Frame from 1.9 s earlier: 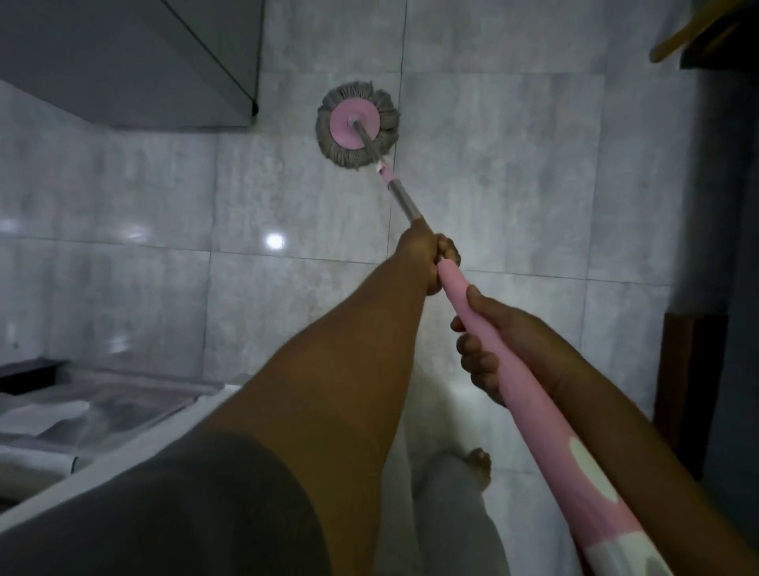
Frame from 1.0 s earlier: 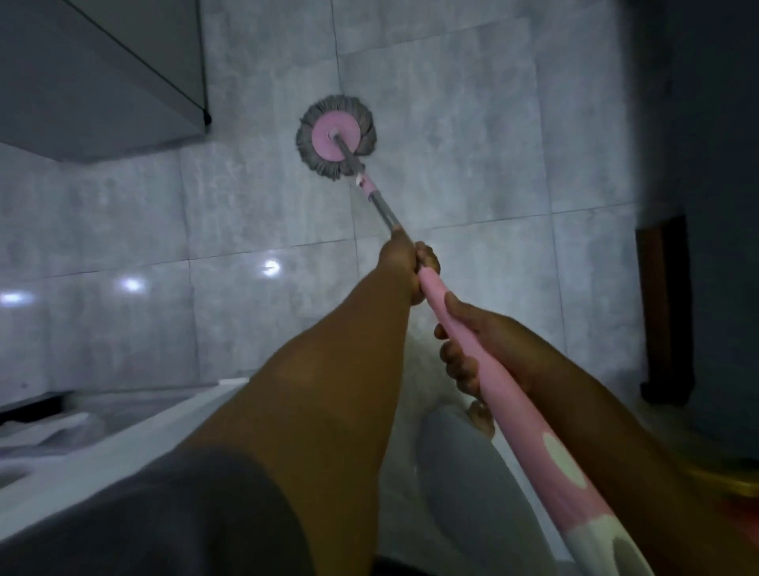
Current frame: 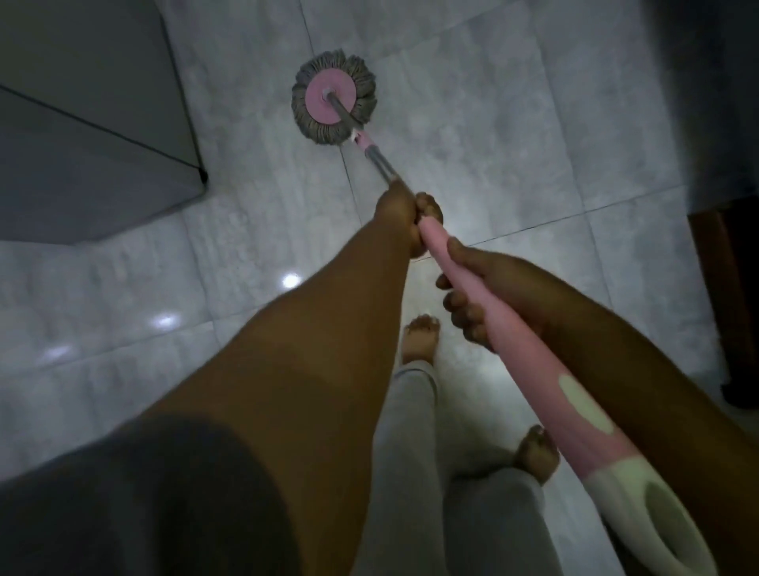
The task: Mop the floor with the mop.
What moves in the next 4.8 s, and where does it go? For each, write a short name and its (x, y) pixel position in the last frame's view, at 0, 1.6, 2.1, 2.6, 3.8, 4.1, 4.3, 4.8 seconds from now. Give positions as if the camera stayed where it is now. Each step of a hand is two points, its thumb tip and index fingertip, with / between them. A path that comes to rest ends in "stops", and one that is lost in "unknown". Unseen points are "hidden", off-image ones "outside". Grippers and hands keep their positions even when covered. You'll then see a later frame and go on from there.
pink spin mop: (383, 166) (508, 182) (510, 128) (684, 463) (678, 61) (717, 263) outside outside
left hand: (408, 178)/(419, 199) (517, 203)/(533, 229) unknown
right hand: (442, 239)/(433, 288) (590, 298)/(548, 341) (528, 192)/(509, 239) outside (679, 152)/(650, 199) outside/(749, 444) outside outside

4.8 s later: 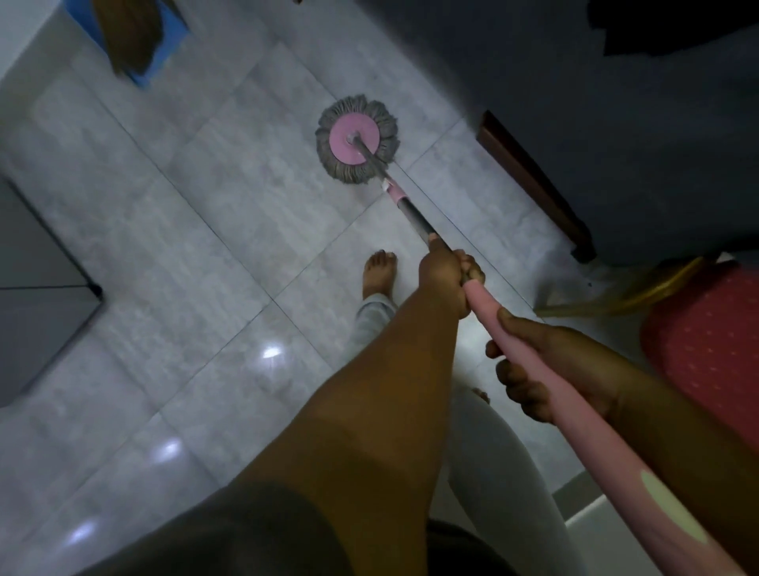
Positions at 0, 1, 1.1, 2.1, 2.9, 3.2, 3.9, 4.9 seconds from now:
pink spin mop: (417, 221) outside outside (545, 227) (185, 431) (190, 540) (528, 428) (505, 291)
left hand: (444, 231)/(463, 256) (356, 209)/(362, 215) (347, 127)/(360, 132) (565, 245)/(603, 267) (244, 388)/(259, 401) (244, 482)/(252, 496) (549, 390)/(592, 408) (521, 274)/(544, 298)
right hand: (495, 314)/(489, 359) outside/(276, 25) (292, 6)/(295, 47) (710, 351)/(699, 415) (241, 473)/(285, 512) outside (739, 501)/outside (639, 367)/(642, 435)

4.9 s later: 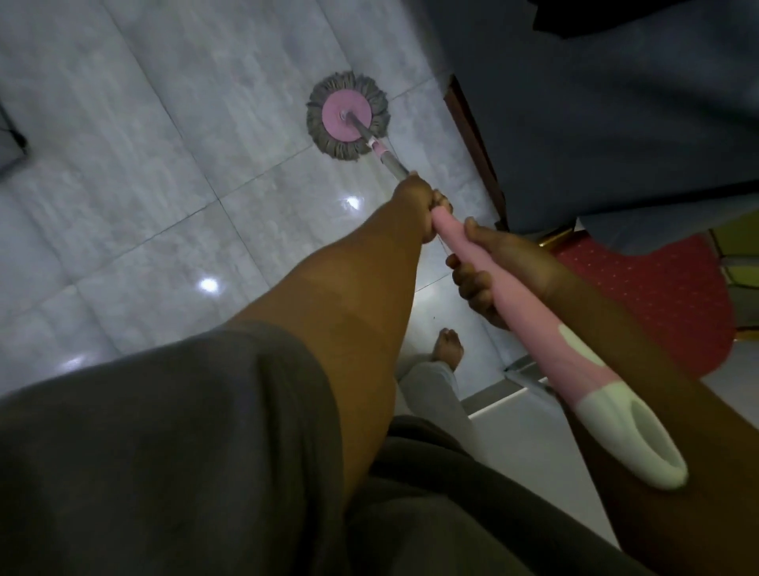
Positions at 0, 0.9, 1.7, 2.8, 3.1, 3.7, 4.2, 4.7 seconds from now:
pink spin mop: (396, 167) (537, 320) (387, 259) (296, 272) (301, 300) (332, 396) (226, 335) (265, 432)
left hand: (422, 177)/(429, 193) (556, 328)/(575, 350) (416, 257)/(427, 278) (333, 272)/(340, 288) (341, 294)/(349, 313) (375, 380)/(389, 411) (270, 316)/(284, 326) (314, 402)/(331, 426)
right hand: (459, 221)/(449, 266) (624, 427)/(611, 480) (448, 331)/(454, 378) (338, 341)/(346, 387) (347, 373)/(354, 420) (394, 508)/(408, 548) (268, 391)/(280, 433) (323, 520)/(352, 536)

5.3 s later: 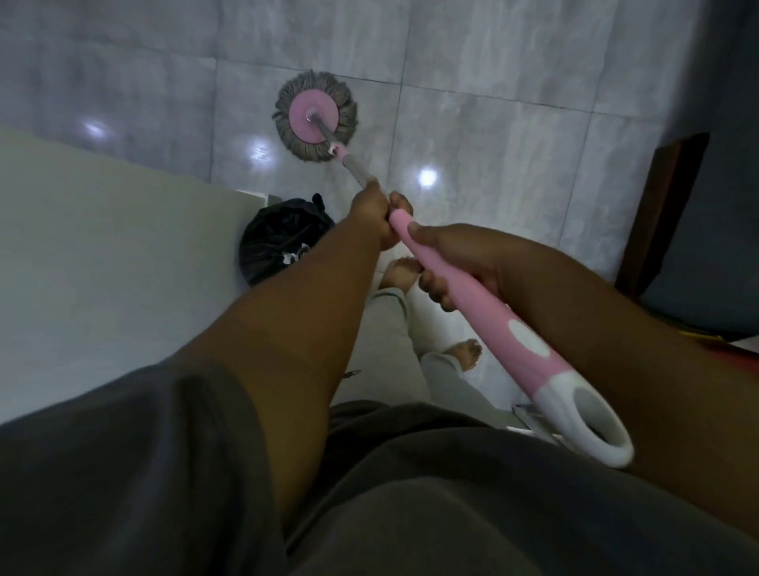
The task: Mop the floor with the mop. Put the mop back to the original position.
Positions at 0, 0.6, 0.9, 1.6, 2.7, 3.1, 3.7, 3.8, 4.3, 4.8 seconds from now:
pink spin mop: (358, 171) (366, 224) (472, 270) (582, 277) outside outside outside hidden hidden hidden
left hand: (383, 177)/(397, 196) (387, 223)/(404, 242) (484, 270)/(508, 298) (564, 292)/(584, 261) (503, 5)/(486, 9) outside unknown
right hand: (404, 224)/(411, 271) (430, 273)/(443, 320) (556, 344)/(558, 397) (668, 300)/(639, 284) outside outside outside outside outside outside

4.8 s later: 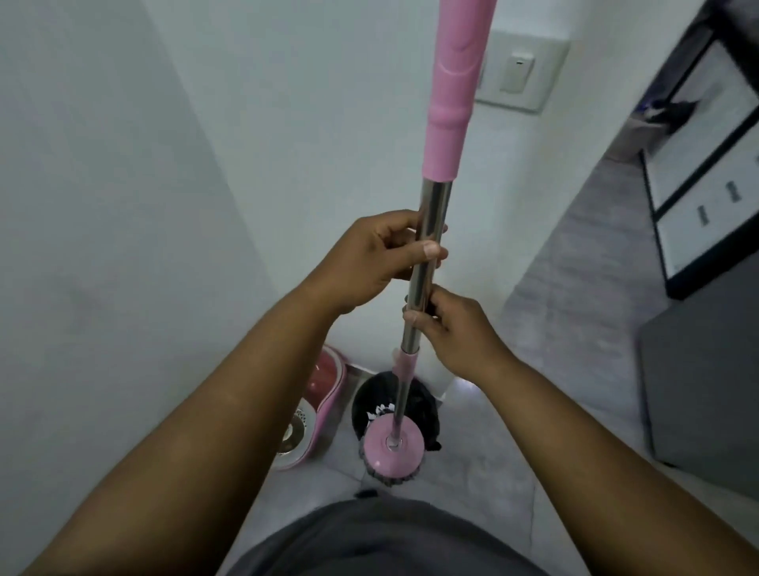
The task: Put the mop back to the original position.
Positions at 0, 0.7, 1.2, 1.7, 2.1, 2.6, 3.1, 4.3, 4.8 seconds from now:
pink spin mop: (429, 232) (198, 253) (173, 262) (201, 259) (212, 238) (223, 231) (217, 237) hidden hidden
left hand: (435, 245)/(445, 225) (199, 265)/(195, 245) (166, 272)/(165, 252) (193, 270)/(195, 257) (206, 245)/(208, 240) (217, 240)/(222, 239) (221, 260)/(208, 262) outside outside
right hand: (407, 311)/(409, 311) (228, 328)/(227, 321) (191, 321)/(190, 315) (207, 312)/(209, 312) (217, 298)/(218, 298) (227, 288)/(233, 293) (244, 289)/(269, 278) outside unknown

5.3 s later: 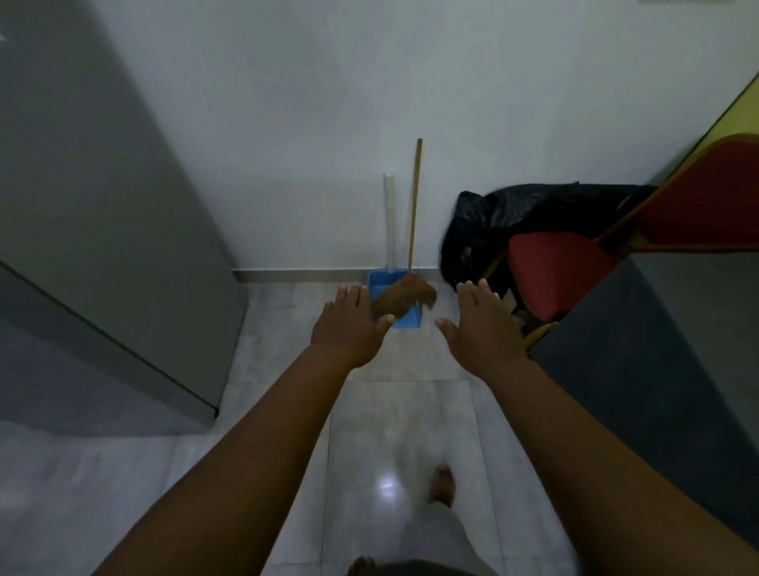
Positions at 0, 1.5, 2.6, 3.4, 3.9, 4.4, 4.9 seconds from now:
straw broom with wooden handle: (410, 264) (410, 264) (413, 271) (363, 247) (306, 285) (259, 386) (238, 538)
blue dustpan with white handle: (389, 285) (389, 285) (395, 285) (357, 277) (307, 321) (281, 426) (289, 554)
left hand: (389, 314)/(361, 285) (386, 170)/(372, 158) (396, 189)/(391, 185) (340, 167)/(331, 166) (273, 212)/(258, 211) (209, 343)/(187, 351) outside
right hand: (440, 318)/(461, 284) (405, 158)/(419, 151) (409, 165)/(413, 170) (342, 133)/(347, 138) (266, 172)/(272, 175) (180, 305)/(189, 301) outside/(108, 565)

